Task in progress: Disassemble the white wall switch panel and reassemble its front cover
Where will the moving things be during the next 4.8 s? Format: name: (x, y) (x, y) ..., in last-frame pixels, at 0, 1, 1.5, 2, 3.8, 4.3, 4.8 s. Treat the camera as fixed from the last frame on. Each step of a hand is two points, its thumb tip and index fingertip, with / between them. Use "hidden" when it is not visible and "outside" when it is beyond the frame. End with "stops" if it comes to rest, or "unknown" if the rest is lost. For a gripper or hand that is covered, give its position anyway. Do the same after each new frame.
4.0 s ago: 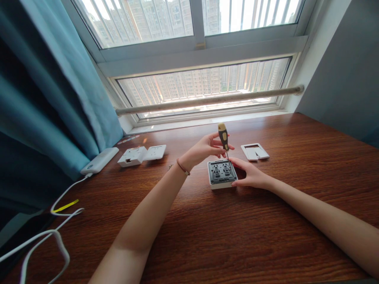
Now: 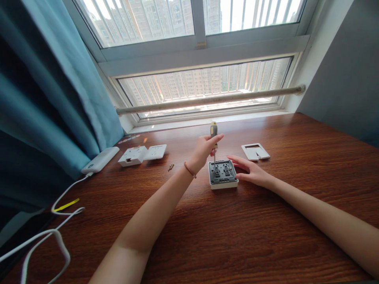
yellow and black screwdriver: (214, 139) (209, 150) (211, 149) (212, 147) (177, 160) (193, 175) (194, 175)
small dark screw: hidden (229, 167) (231, 163) (224, 151) hidden (172, 169) (172, 169)
left hand: (224, 136)/(217, 144) (215, 143)/(210, 152) (218, 144)/(213, 152) (222, 152)/(220, 154) (181, 163)/(178, 165) (205, 170)/(210, 174) (202, 169)/(208, 171)
right hand: (235, 178)/(228, 157) (230, 167)/(230, 169) (231, 162)/(232, 165) (224, 148)/(223, 152) unknown

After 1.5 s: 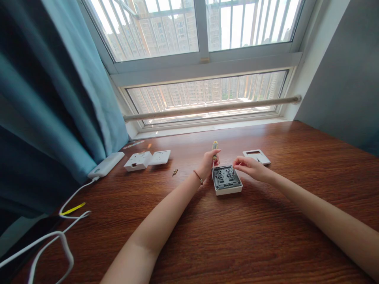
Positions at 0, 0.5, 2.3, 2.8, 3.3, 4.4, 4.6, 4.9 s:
yellow and black screwdriver: (214, 155) (216, 152) (182, 164) (198, 179) (198, 179) (198, 181) (196, 181) (206, 189)
grey switch mechanism plate: (227, 177) (227, 177) (227, 177) (227, 177) (227, 177) (229, 176) (230, 174) (241, 160)
small dark screw: (233, 168) (227, 156) hidden (178, 173) stops
left hand: (221, 150)/(216, 158) (226, 157)/(223, 159) (185, 168)/(182, 170) (209, 174)/(214, 178) (206, 173)/(212, 175) (204, 175)/(216, 178) (202, 173)/(214, 176) (217, 185)/(224, 192)
right hand: (233, 167)/(235, 169) (228, 154)/(226, 157) unknown

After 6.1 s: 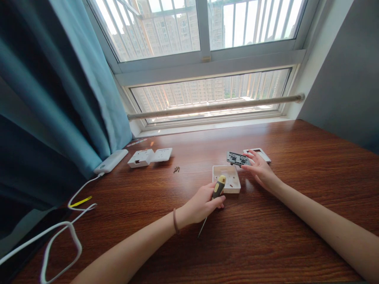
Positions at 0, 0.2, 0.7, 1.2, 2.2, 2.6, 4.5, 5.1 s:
yellow and black screwdriver: (216, 194) (215, 192) (200, 178) (201, 179) (227, 202) (273, 170) (214, 180) (234, 190)
grey switch mechanism plate: (239, 159) (239, 158) (235, 164) (234, 169) stops
white switch back box: (226, 179) (226, 179) (208, 162) (211, 164) (228, 170) (225, 160) (195, 228) (210, 177)
left hand: (225, 197)/(226, 202) (225, 196)/(226, 201) (209, 175)/(211, 179) (211, 178)/(213, 178) (232, 214)/(237, 202) (215, 178)/(213, 180) unknown
right hand: (243, 166)/(248, 150) (243, 165)/(248, 150) (239, 174)/(245, 151) (238, 181)/(240, 154) (226, 214)/(218, 201) (259, 163)/(260, 166) (189, 196)/(198, 188) (218, 176)/(221, 187)

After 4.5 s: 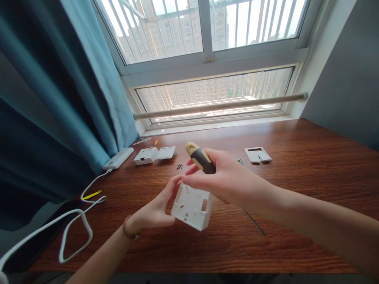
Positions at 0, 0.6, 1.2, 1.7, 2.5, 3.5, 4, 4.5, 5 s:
yellow and black screwdriver: (212, 173) (234, 185) (224, 201) (253, 175) (255, 175) (283, 153) (282, 154) stops
grey switch mechanism plate: (240, 163) (240, 163) (240, 163) (240, 163) (240, 163) (240, 163) (237, 162) (236, 170) (235, 174)
white switch back box: (192, 205) (210, 172) (195, 174) (133, 171) (133, 174) (135, 171) stops
right hand: (189, 185)/(197, 179) (218, 172)/(220, 182) (212, 181)/(207, 186) (247, 161)/(242, 166) (247, 163)/(245, 168) (275, 151)/(276, 150) (274, 151)/(276, 152) (274, 152)/(277, 152) (268, 151)/(270, 146)

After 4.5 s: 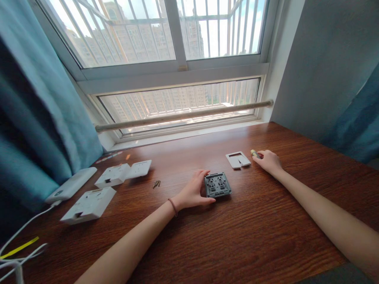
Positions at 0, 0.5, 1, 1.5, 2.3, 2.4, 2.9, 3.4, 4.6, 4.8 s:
white rocker cover: (235, 163) (235, 163) (235, 163) (228, 165) (213, 181) (213, 183) (220, 176) (219, 181) (223, 185) (223, 185)
left hand: (214, 202)/(212, 173) (215, 209)/(214, 174) (210, 186)/(210, 171) (206, 177)/(207, 175) (204, 176)/(207, 180) (204, 176)/(208, 180) (211, 183)/(213, 174) (219, 194)/(214, 173) (224, 201)/(220, 177) (223, 201)/(221, 179)
right hand: (254, 156)/(256, 156) (248, 156)/(249, 150) (237, 169)/(235, 153) (228, 175)/(231, 155) (222, 189)/(219, 175) (222, 192)/(218, 180) (225, 187)/(227, 181) (222, 195)/(222, 183) (226, 182)/(225, 177) (225, 182)/(226, 176)

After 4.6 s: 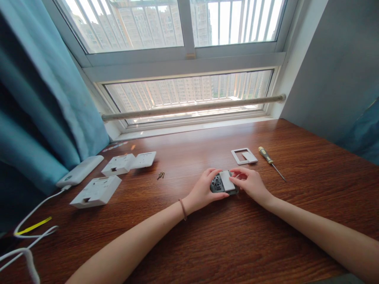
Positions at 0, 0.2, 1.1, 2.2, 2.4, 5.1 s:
white rocker cover: (249, 156) (249, 156) (249, 156) (249, 156) (249, 156) (231, 171)

